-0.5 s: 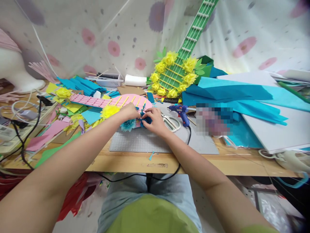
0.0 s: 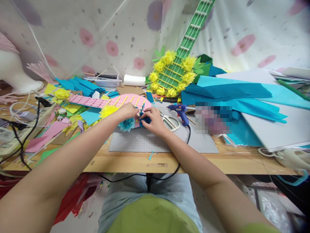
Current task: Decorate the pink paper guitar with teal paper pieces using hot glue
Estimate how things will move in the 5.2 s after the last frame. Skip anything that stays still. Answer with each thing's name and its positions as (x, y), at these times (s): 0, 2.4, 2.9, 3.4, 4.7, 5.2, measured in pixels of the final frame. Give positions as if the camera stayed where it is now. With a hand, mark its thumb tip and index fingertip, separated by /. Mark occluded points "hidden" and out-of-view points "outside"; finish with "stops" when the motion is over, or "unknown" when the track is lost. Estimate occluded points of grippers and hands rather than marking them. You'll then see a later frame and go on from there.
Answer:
right hand: (142, 121)/(141, 119) (147, 118)/(145, 115) (162, 116)/(163, 118) (179, 122)/(190, 124) (179, 115)/(189, 116) (178, 115)/(187, 115)

